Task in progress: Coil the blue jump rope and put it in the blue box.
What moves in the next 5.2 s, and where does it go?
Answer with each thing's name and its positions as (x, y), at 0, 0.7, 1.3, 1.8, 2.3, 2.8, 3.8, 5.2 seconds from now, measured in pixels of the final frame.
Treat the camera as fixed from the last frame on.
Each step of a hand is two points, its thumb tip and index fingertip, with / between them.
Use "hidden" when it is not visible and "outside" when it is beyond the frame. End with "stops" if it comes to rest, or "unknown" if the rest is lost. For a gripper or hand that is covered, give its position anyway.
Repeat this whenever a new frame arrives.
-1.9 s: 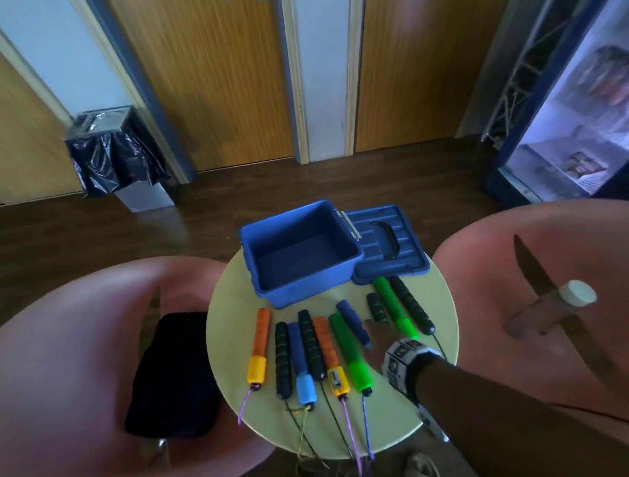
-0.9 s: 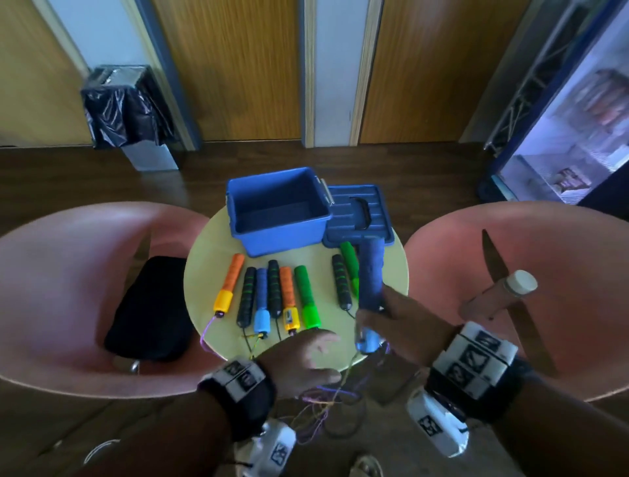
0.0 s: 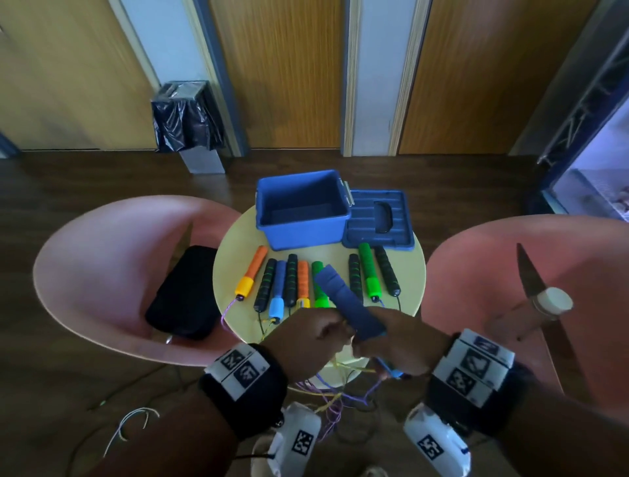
blue jump rope with yellow-green cord: (356, 315) (425, 278) (448, 242) (511, 211) outside (415, 301) (407, 226) (326, 378)
left hand: (350, 327)/(347, 343) (337, 334)/(326, 355) (367, 338)/(374, 320) (415, 340)/(402, 332) (328, 356)/(326, 372) (394, 308)/(392, 324) (369, 342)/(369, 343) (345, 378)/(334, 371)
right hand: (355, 351)/(348, 333) (401, 303)/(397, 285) (423, 280)/(425, 273) (507, 265)/(510, 259) outside/(625, 163) (385, 331)/(391, 318) (382, 260)/(394, 247) (361, 396)/(351, 387)

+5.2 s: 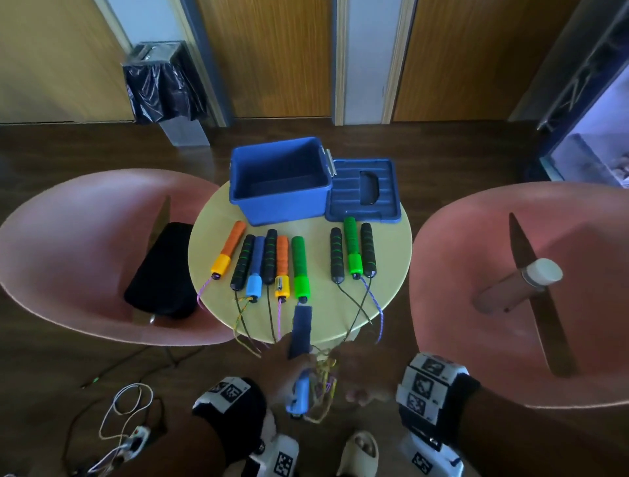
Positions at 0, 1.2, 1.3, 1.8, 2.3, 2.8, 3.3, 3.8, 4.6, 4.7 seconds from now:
blue jump rope with yellow-green cord: (300, 359) (328, 357) (329, 354) (389, 368) (404, 361) (386, 285) (407, 308) (424, 239) (419, 278) (431, 251)
left hand: (319, 358)/(309, 351) (322, 364)/(318, 366) (325, 356)/(317, 362) (324, 352)/(324, 353) (359, 371)/(364, 341) (382, 339)/(377, 348) (383, 302)/(387, 313) (369, 332)/(383, 320) (342, 268)/(355, 264) (354, 306)/(369, 303)
right hand: (335, 376)/(327, 367) (339, 342)/(337, 344) (346, 345)/(351, 343) (386, 376)/(380, 376) (430, 396)/(404, 377) (384, 326)/(378, 297) (394, 342)/(390, 317) (417, 279)/(412, 262) (414, 321)/(403, 300) (427, 307)/(412, 276)

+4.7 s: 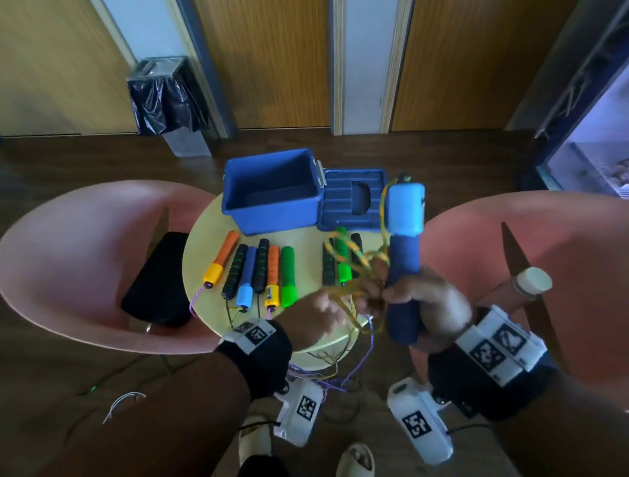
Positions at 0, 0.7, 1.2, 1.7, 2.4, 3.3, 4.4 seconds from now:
blue jump rope with yellow-green cord: (404, 261) (376, 299) (339, 251) (371, 245) (287, 346) (230, 305) (235, 309)
left hand: (336, 314)/(350, 312) (347, 293)/(338, 307) (291, 313)/(297, 317) (275, 409)/(275, 403) (158, 389)/(159, 401) (137, 370)/(132, 383) (217, 280)/(243, 288)
right hand: (389, 315)/(379, 286) (348, 327)/(344, 311) (302, 279)/(314, 271) (336, 270)/(347, 264) (304, 356)/(298, 356) (244, 297)/(236, 295) (257, 303)/(234, 296)

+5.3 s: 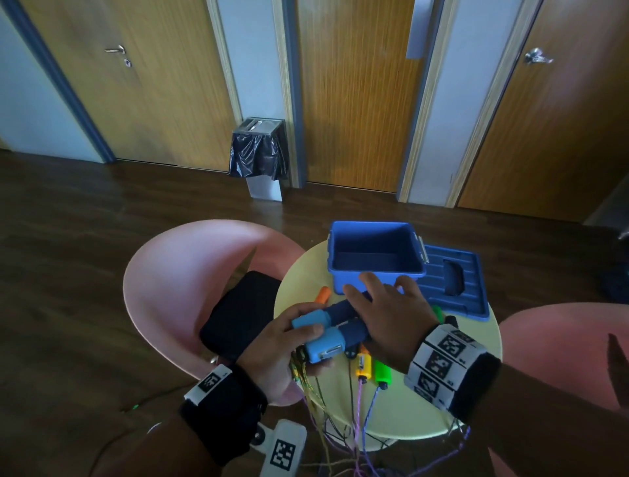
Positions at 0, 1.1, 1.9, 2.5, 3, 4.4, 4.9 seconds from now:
blue jump rope with yellow-green cord: (342, 327) (310, 279) (476, 292) (522, 290) (493, 301) (483, 300) (479, 327)
left hand: (327, 331)/(328, 309) (288, 259)/(287, 262) (401, 293)/(413, 321) (453, 317)/(436, 343) (473, 340)/(438, 346) unknown
right hand: (362, 346)/(354, 296) (312, 295)/(323, 266) (460, 322)/(448, 312) (510, 323)/(488, 308) (493, 319)/(485, 295) (483, 325)/(489, 300) (484, 350)/(483, 321)

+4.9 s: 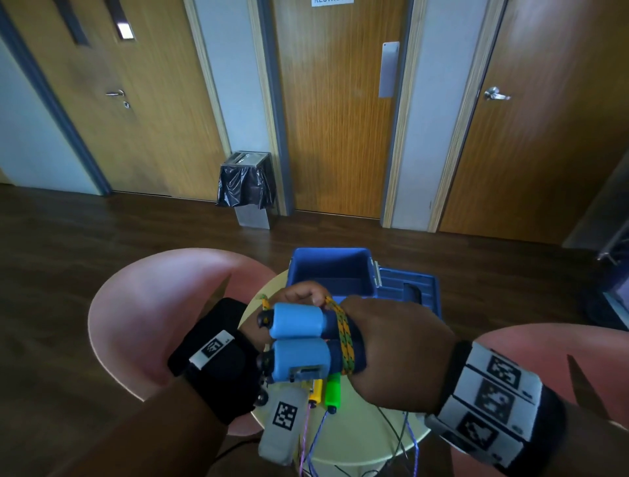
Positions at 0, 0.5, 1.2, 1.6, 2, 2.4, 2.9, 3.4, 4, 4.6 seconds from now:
blue jump rope with yellow-green cord: (339, 340) (327, 300) (335, 313) (326, 371) (331, 360) (332, 364) (332, 301) (330, 281) (338, 289) (329, 370)
right hand: (338, 360)/(345, 335) (322, 322)/(336, 299) (349, 319)/(352, 303) (345, 360)/(339, 341) (347, 360)/(340, 331) (359, 364)/(351, 338) (334, 323)/(339, 293) (335, 301)/(351, 273) (362, 298)/(366, 279) (367, 379)/(355, 358)

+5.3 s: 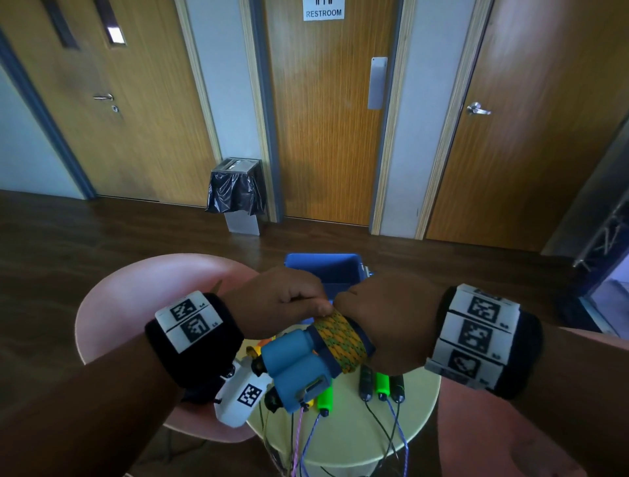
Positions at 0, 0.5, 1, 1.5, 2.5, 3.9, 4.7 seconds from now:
blue jump rope with yellow-green cord: (337, 343) (314, 309) (304, 267) (306, 265) (307, 283) (311, 283) (340, 298)
right hand: (358, 360)/(351, 331) (325, 343)/(323, 301) (299, 285)/(314, 258) (311, 282)/(324, 253) (318, 304)/(339, 277) (316, 337)/(325, 306) (355, 326)/(371, 316)

